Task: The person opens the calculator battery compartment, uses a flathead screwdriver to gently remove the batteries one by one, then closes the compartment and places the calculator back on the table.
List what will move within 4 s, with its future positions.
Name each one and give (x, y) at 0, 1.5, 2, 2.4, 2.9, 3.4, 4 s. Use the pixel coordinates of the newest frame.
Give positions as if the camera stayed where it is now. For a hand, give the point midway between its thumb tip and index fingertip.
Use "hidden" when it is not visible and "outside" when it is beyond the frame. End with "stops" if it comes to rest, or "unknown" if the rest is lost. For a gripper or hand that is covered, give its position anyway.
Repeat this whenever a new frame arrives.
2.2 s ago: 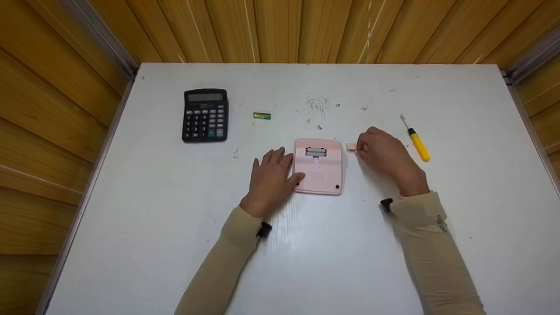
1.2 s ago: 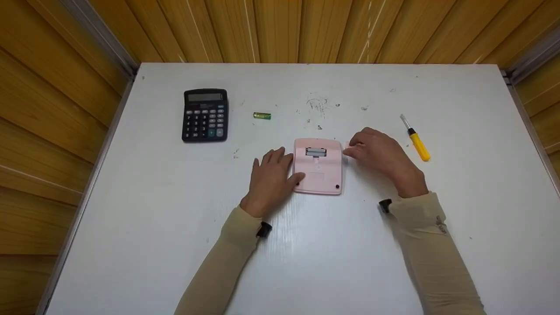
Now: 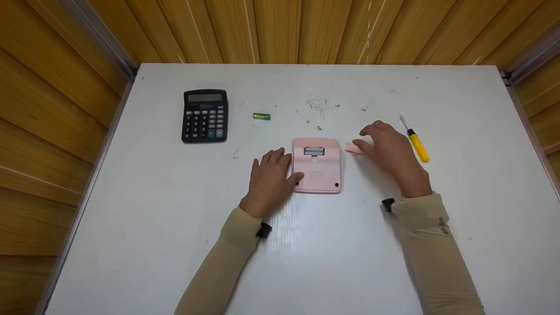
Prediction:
yellow-handled screwdriver: (416, 141) (415, 140) (415, 140) (412, 132) (412, 120) (417, 117) (419, 121)
right hand: (363, 143) (425, 150) (428, 152) (426, 142) (425, 128) (429, 124) (429, 124)

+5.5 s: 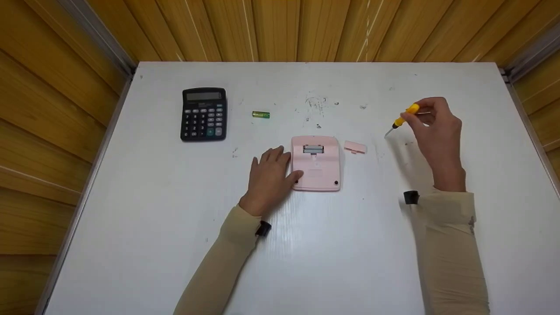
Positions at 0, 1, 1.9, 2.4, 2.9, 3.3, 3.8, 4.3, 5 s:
yellow-handled screwdriver: (403, 118) (369, 125) (349, 131) (343, 133) (341, 133) (342, 133) (342, 135) (348, 135) (353, 134)
right hand: (414, 112) (379, 121) (363, 126) (355, 129) (352, 131) (353, 131) (354, 132) (362, 132) (371, 130)

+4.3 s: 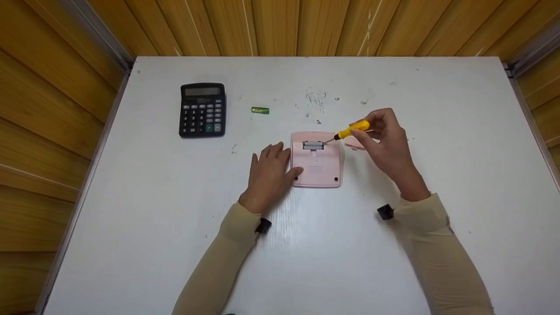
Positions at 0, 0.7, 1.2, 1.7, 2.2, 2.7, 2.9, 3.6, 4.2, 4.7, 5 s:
right hand: (363, 128) (371, 126) (375, 125) (377, 124) (374, 123) (362, 123) (359, 125) (353, 121) (371, 119) (376, 121) (377, 123)

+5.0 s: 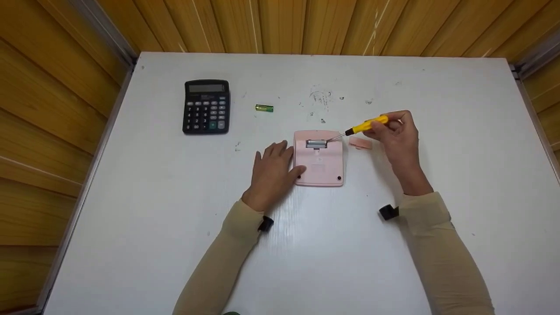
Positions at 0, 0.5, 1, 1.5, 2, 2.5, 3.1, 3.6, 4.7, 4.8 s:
yellow-handled screwdriver: (362, 127) (362, 130) (361, 131) (361, 131) (349, 128) stops
right hand: (382, 122) (383, 126) (381, 128) (382, 130) (363, 120) (356, 123) stops

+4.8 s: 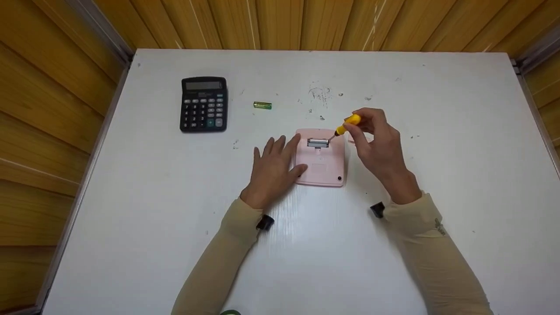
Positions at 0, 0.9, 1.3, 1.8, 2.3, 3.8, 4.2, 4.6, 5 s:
yellow-handled screwdriver: (346, 127) (362, 131) (363, 131) (363, 131) (363, 131) (362, 127) (357, 130) (350, 132) (348, 133)
right hand: (354, 124) (381, 126) (384, 126) (386, 127) (386, 126) (382, 121) (373, 125) (365, 127) (361, 129)

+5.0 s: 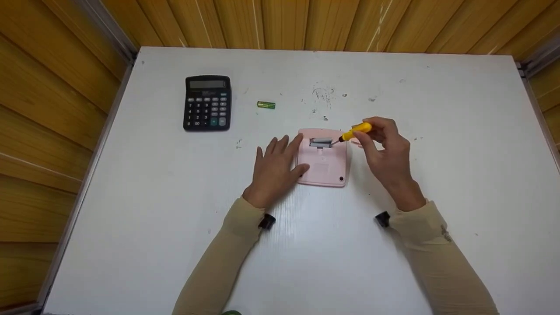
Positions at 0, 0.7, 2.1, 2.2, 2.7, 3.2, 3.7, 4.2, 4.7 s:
yellow-handled screwdriver: (352, 134) (349, 135) (364, 133) (365, 132) (364, 133) (364, 133) (365, 133) (365, 132) (369, 130)
gray battery: (322, 139) (322, 140) (322, 138) (334, 134) (357, 55) stops
right hand: (365, 130) (362, 134) (387, 127) (386, 127) (386, 128) (387, 127) (387, 127) (389, 126) (391, 125)

